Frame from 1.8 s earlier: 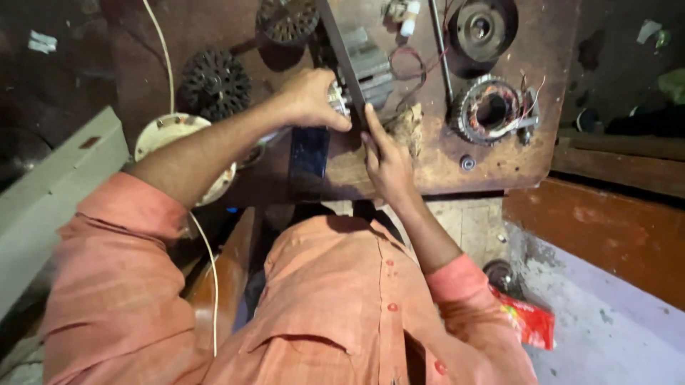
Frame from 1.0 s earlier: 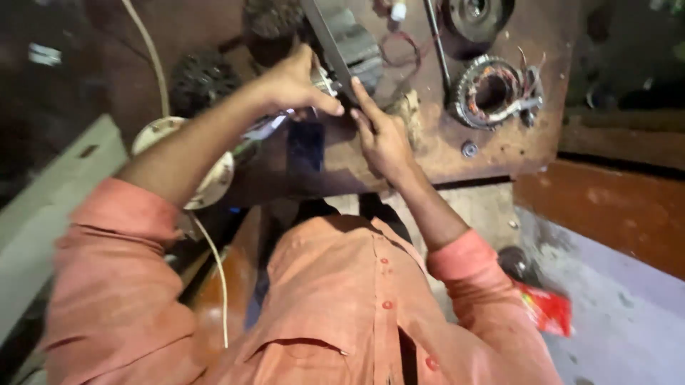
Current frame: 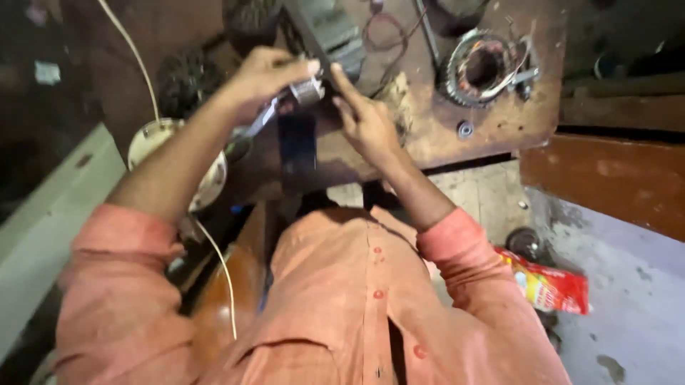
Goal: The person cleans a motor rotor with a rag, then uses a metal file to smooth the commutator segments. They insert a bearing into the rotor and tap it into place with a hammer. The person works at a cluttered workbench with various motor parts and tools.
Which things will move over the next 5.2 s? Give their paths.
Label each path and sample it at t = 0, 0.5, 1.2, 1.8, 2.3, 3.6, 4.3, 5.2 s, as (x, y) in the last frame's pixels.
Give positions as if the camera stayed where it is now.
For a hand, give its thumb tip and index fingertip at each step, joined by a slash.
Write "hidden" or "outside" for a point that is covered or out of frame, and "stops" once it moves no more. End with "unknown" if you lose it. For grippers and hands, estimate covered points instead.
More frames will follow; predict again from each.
ribbed metal motor rotor with shaft: (305, 86) (315, 83) (308, 75) (304, 81) (298, 62) (306, 75) (300, 75) (295, 72)
long metal file: (309, 37) (349, 100) (331, 62) (335, 80) (317, 32) (323, 48) (341, 92) (337, 89)
left hand: (320, 73)/(317, 86) (333, 106)/(311, 55) (331, 102)/(314, 72) (320, 67)/(313, 77) (323, 88)/(310, 59) (333, 90)/(307, 44) (327, 98)/(316, 71) (319, 94)/(309, 73)
right hand: (348, 118)/(346, 79) (367, 147)/(365, 106) (356, 127)/(356, 87) (359, 141)/(358, 104) (345, 103)/(346, 69) (354, 120)/(354, 87) (373, 170)/(375, 141) (355, 143)/(355, 100)

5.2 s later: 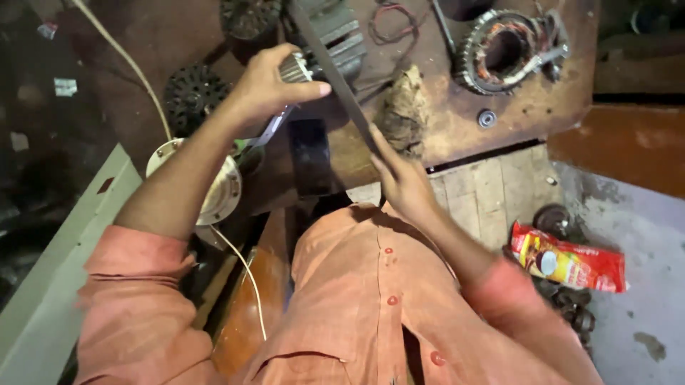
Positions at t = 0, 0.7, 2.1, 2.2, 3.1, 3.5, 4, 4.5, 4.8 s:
ribbed metal motor rotor with shaft: (296, 70) (311, 68) (317, 68) (310, 70) (312, 63) (308, 63) (308, 56) (310, 62) (306, 68)
long metal file: (340, 86) (327, 27) (363, 96) (334, 54) (382, 83) (351, 80) (348, 71) (370, 86) (349, 87)
left hand: (322, 91)/(312, 69) (338, 86)/(310, 49) (338, 94)/(317, 46) (341, 94)/(327, 54) (331, 78)/(310, 57) (330, 72)/(318, 29) (322, 55)/(305, 29) (315, 57)/(308, 39) (318, 64)/(302, 38)
right hand: (362, 141)/(360, 96) (356, 91)/(357, 55) (378, 147)/(376, 113) (359, 108)/(357, 71) (402, 156)/(406, 126) (382, 156)/(381, 124) (380, 143)/(377, 104) (384, 151)/(384, 120) (382, 156)/(382, 124)

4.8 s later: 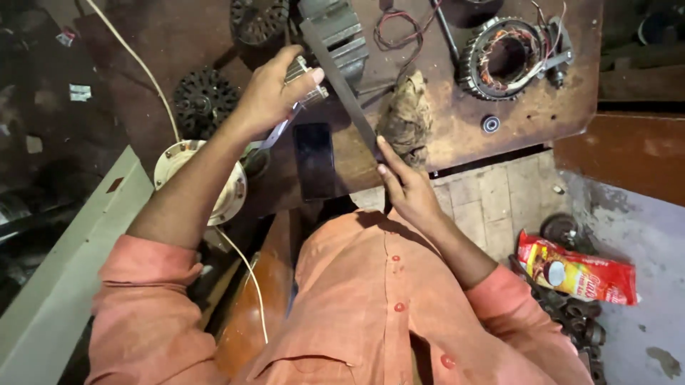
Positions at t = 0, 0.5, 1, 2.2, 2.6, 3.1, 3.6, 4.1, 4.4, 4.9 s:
long metal file: (349, 98) (361, 120) (321, 39) (355, 61) (343, 76) (334, 72) (335, 54) (338, 62) (366, 90) (337, 69)
left hand: (318, 78)/(302, 51) (330, 100)/(306, 51) (327, 98)/(315, 65) (333, 95)/(320, 64) (326, 88)/(319, 66) (325, 90)/(322, 70) (327, 71)/(315, 57) (331, 93)/(314, 51) (335, 99)/(309, 42) (332, 102)/(306, 42)
right hand: (382, 165)/(382, 134) (374, 169)/(371, 131) (354, 111)/(352, 74) (377, 128)/(378, 95) (372, 134)/(370, 97) (363, 129)/(364, 95) (362, 110)/(364, 74) (363, 123)/(362, 85) (392, 158)/(394, 128) (366, 133)/(365, 97)

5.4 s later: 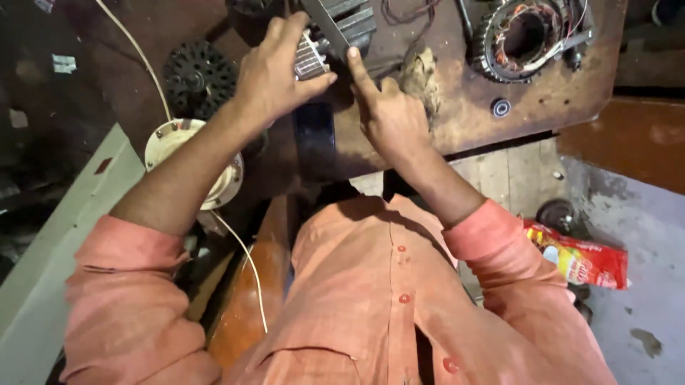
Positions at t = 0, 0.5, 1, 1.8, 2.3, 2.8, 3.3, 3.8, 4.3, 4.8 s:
ribbed metal motor rotor with shaft: (308, 59) (304, 46) (285, 41) (304, 52) (301, 54) (301, 45) (289, 49) (293, 52) (277, 25) (291, 40)
long metal file: (325, 24) (335, 37) (356, 77) (356, 75) (359, 92) (350, 64) (305, 21) outside (321, 1) (348, 56)
left hand: (327, 80)/(298, 10) (332, 70)/(298, 12) (319, 54)/(299, 16) (331, 74)/(293, 2) (325, 77)/(289, 18) (330, 75)/(296, 20) (318, 56)/(307, 56) (299, 24)/(298, 51) (309, 43)/(285, 4) (318, 71)/(293, 13)
right hand: (368, 105)/(359, 59) (374, 113)/(363, 68) (387, 144)/(387, 110) (389, 151)/(385, 114) (381, 145)/(376, 104) (377, 135)/(367, 94) (353, 102)/(351, 64) (344, 83)/(342, 45) (361, 88)/(362, 51) (367, 129)/(366, 94)

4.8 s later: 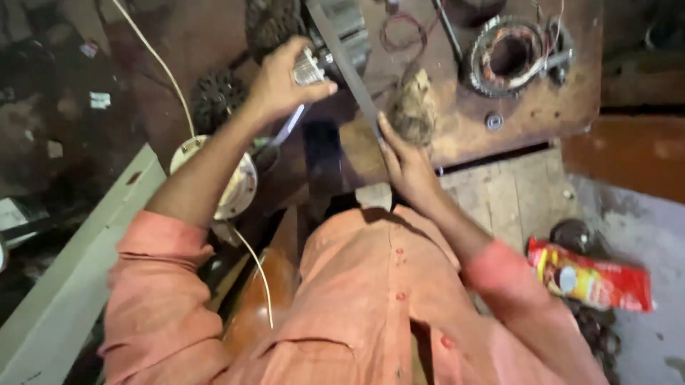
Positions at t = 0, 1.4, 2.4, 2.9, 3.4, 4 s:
ribbed metal motor rotor with shaft: (307, 68) (304, 75) (300, 84) (290, 65) (305, 68) (306, 76)
long metal file: (352, 77) (319, 43) (340, 100) (349, 59) (348, 81) (350, 78)
left hand: (329, 93)/(310, 48) (316, 70)/(313, 63) (318, 83)/(309, 60) (313, 82)/(300, 60) (310, 55)/(309, 49) (306, 37)/(313, 60)
right hand: (370, 140)/(367, 108) (345, 104)/(342, 68) (363, 149)/(361, 118) (380, 129)/(381, 97) (376, 141)/(374, 110) (383, 151)/(384, 123)

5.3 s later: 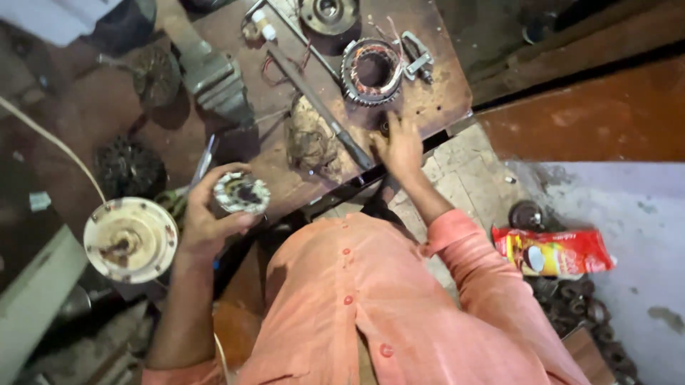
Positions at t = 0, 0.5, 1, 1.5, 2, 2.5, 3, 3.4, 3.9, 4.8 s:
ribbed metal motor rotor with shaft: (241, 194) (325, 196) (346, 192) (349, 199) (348, 224) (356, 221) (350, 214) (349, 207) (348, 197) (359, 197)
small ball bearing: (385, 127) (359, 174) (382, 173) (388, 186) (375, 236) (389, 225) (386, 205) (384, 194) (382, 182) (404, 179)
left hand: (250, 220)/(246, 169) (352, 219)/(331, 169) (374, 219)/(360, 170) (374, 235)/(372, 172) (370, 255)/(357, 181) (379, 243)/(365, 183) (379, 233)/(367, 188) (380, 236)/(362, 182) (372, 221)/(366, 184) (380, 224)/(365, 186)
right hand: (373, 135)/(383, 119) (376, 183)/(365, 160) (397, 187)/(389, 159) (394, 206)/(393, 168) (381, 257)/(382, 216) (316, 261)/(298, 154) (316, 255)/(317, 124) (355, 229)/(367, 133) (401, 200)/(393, 165) (406, 197)/(399, 165)

